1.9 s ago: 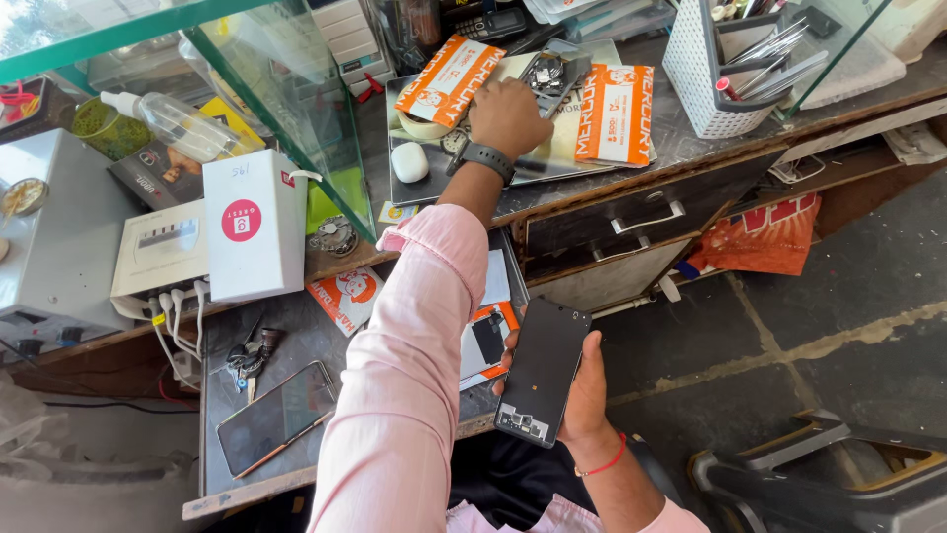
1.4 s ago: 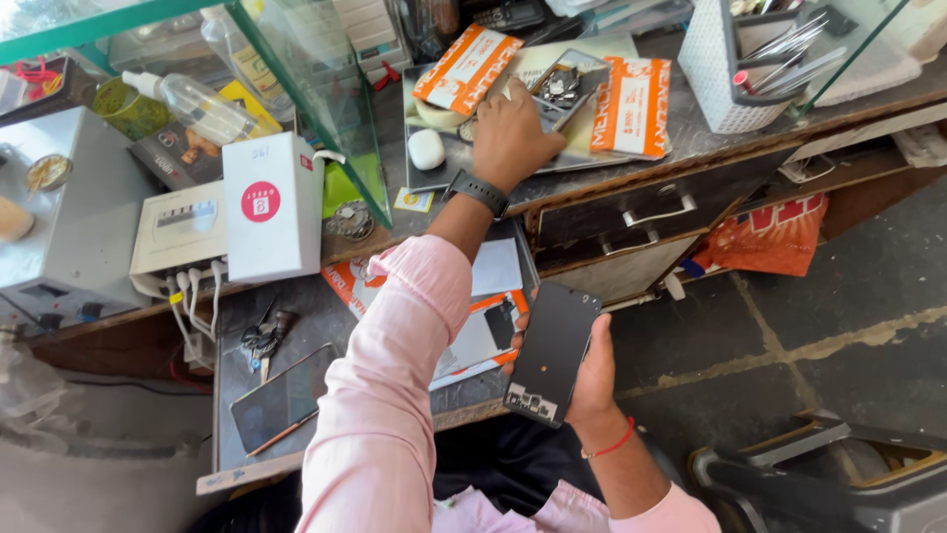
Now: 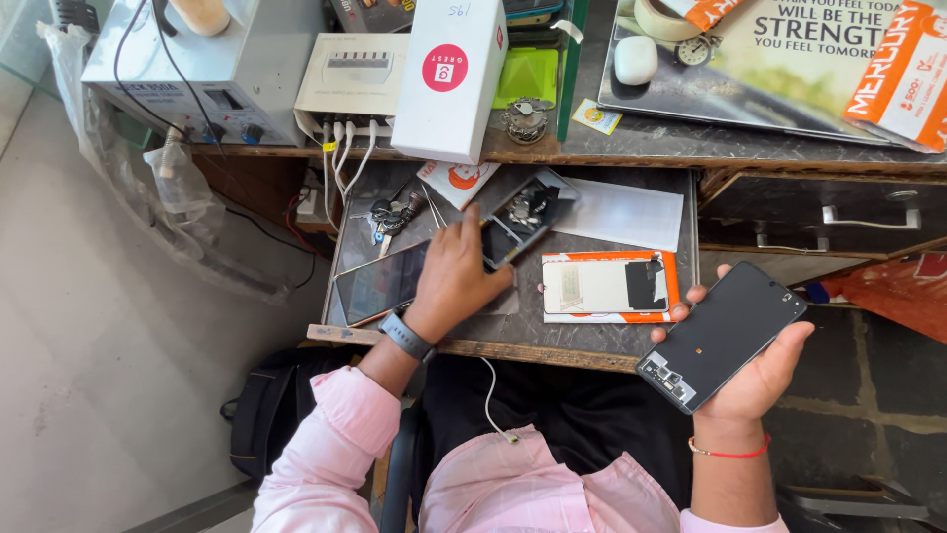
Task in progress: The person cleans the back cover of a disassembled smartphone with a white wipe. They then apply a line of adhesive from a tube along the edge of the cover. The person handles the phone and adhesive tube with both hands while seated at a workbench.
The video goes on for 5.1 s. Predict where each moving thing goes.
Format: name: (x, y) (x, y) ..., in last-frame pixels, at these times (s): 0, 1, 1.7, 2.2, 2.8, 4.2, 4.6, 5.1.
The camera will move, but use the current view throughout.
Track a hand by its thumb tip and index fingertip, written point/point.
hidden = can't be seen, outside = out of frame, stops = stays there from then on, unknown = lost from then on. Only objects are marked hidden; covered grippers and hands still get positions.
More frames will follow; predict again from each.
gray phone midframe: (522, 218) (520, 232) (518, 210) (521, 232) (540, 230) stops
gray phone back cover: (519, 222) (515, 241) (509, 251) stops
left hand: (506, 270)/(468, 203) (463, 269)/(487, 254) (453, 233)/(465, 218) (455, 262)/(474, 249) (443, 268)/(458, 248) (472, 279)/(468, 275) (471, 275)/(466, 270) (484, 270)/(485, 264)

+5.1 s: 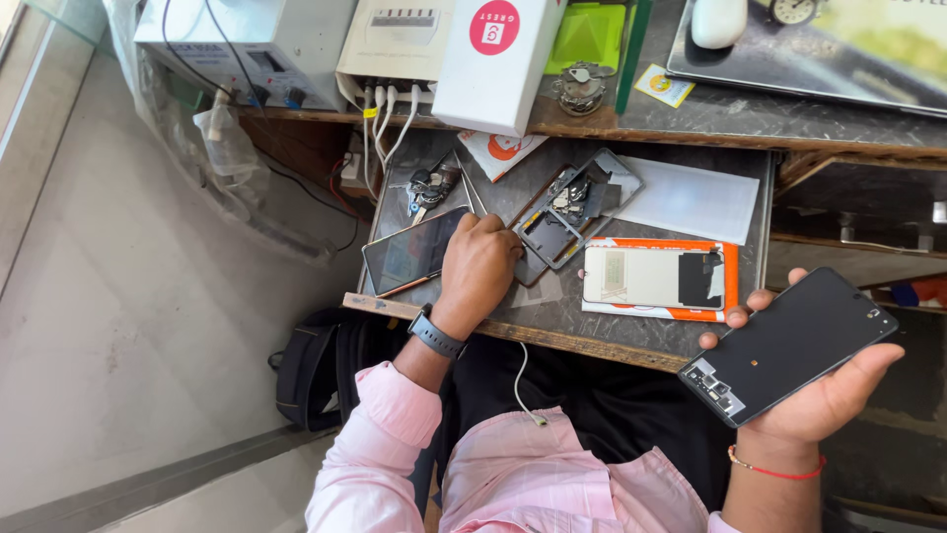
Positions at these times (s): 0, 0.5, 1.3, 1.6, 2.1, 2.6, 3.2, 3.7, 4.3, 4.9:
black phone panel with exposed circuitry: (789, 346) (780, 347) (776, 346) (784, 350) (725, 358) (732, 354) (737, 355) (737, 360) stops
left hand: (517, 252)/(519, 246) (511, 249)/(505, 248) (512, 249)/(507, 246) (557, 250)/(556, 241) (668, 279)/(665, 266) (667, 284)/(664, 273) (681, 283)/(686, 275) (681, 284)/(684, 273) (682, 287)/(676, 279) (685, 288)/(686, 283)
right hand: (901, 358)/(795, 299) (896, 357)/(788, 298) (891, 353)/(784, 294) (911, 351)/(781, 291) (806, 358)/(690, 296) (816, 340)/(710, 281) (832, 346)/(717, 282) (830, 359)/(710, 294) (818, 352)/(712, 284) (814, 361)/(706, 292)

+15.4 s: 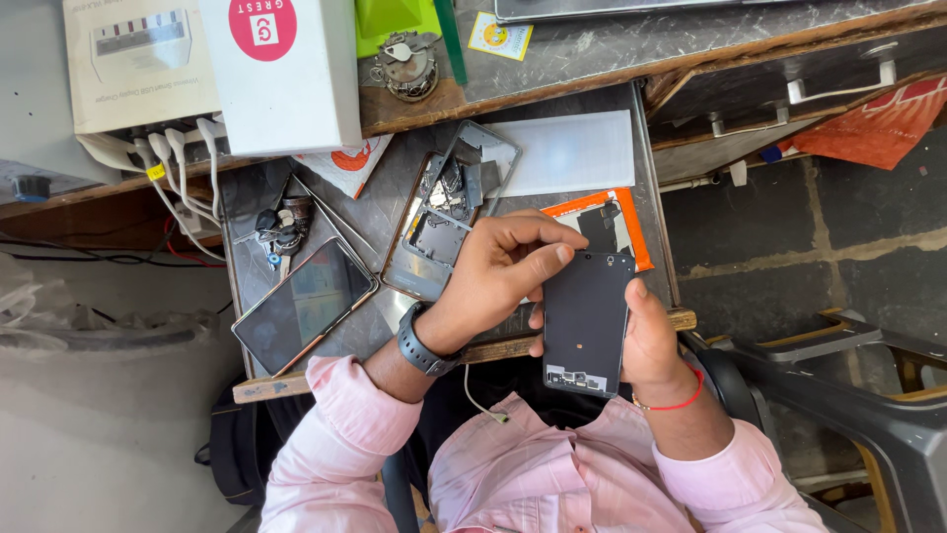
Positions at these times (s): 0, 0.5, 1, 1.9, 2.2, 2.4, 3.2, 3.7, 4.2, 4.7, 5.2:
left hand: (566, 250)/(582, 248) (574, 261)/(571, 264) (580, 266)/(568, 256) (583, 269)/(560, 261) (574, 263)/(563, 259) (562, 262)/(563, 257) (523, 214)/(522, 221) (565, 241)/(570, 232) (574, 271)/(550, 266) (566, 260)/(551, 265) (573, 260)/(558, 264)
right hand: (641, 278)/(552, 277) (642, 280)/(550, 283) (641, 284)/(547, 282) (634, 286)/(542, 290) (638, 281)/(547, 282) (639, 279)/(547, 276) (647, 285)/(574, 252) (650, 279)/(560, 231) (629, 290)/(551, 237) stops

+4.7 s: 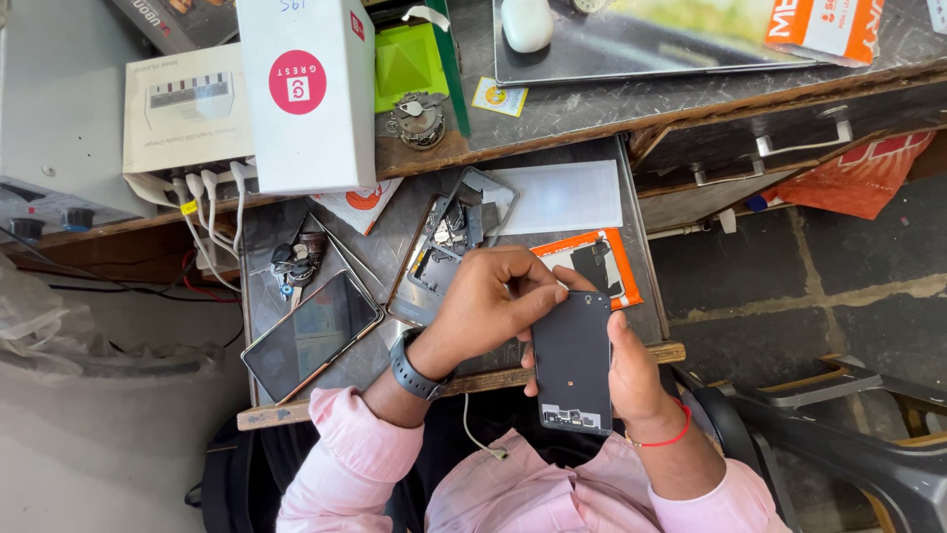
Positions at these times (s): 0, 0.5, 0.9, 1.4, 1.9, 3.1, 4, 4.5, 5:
black phone panel with exposed circuitry: (571, 361) (571, 361) (575, 358) (584, 342) (565, 316) (534, 282) (534, 282) (535, 285) (549, 309)
white wipe: hidden hidden hidden hidden hidden (792, 170) (786, 127) (808, 186) (547, 288)
left hand: (560, 292)/(547, 297) (566, 292)/(553, 296) (553, 289)/(564, 281) (563, 289)/(557, 298) (535, 254)/(530, 275) (492, 231)/(491, 241) (497, 230)/(494, 247) (497, 230)/(492, 251) (530, 248)/(524, 264)
right hand: (624, 309)/(550, 270) (622, 308)/(544, 273) (628, 303)/(547, 278) (651, 281)/(589, 240) (728, 179)/(763, 144) (807, 175)/(824, 168) (815, 134)/(817, 127) (813, 174)/(787, 180) (573, 275)/(555, 278)

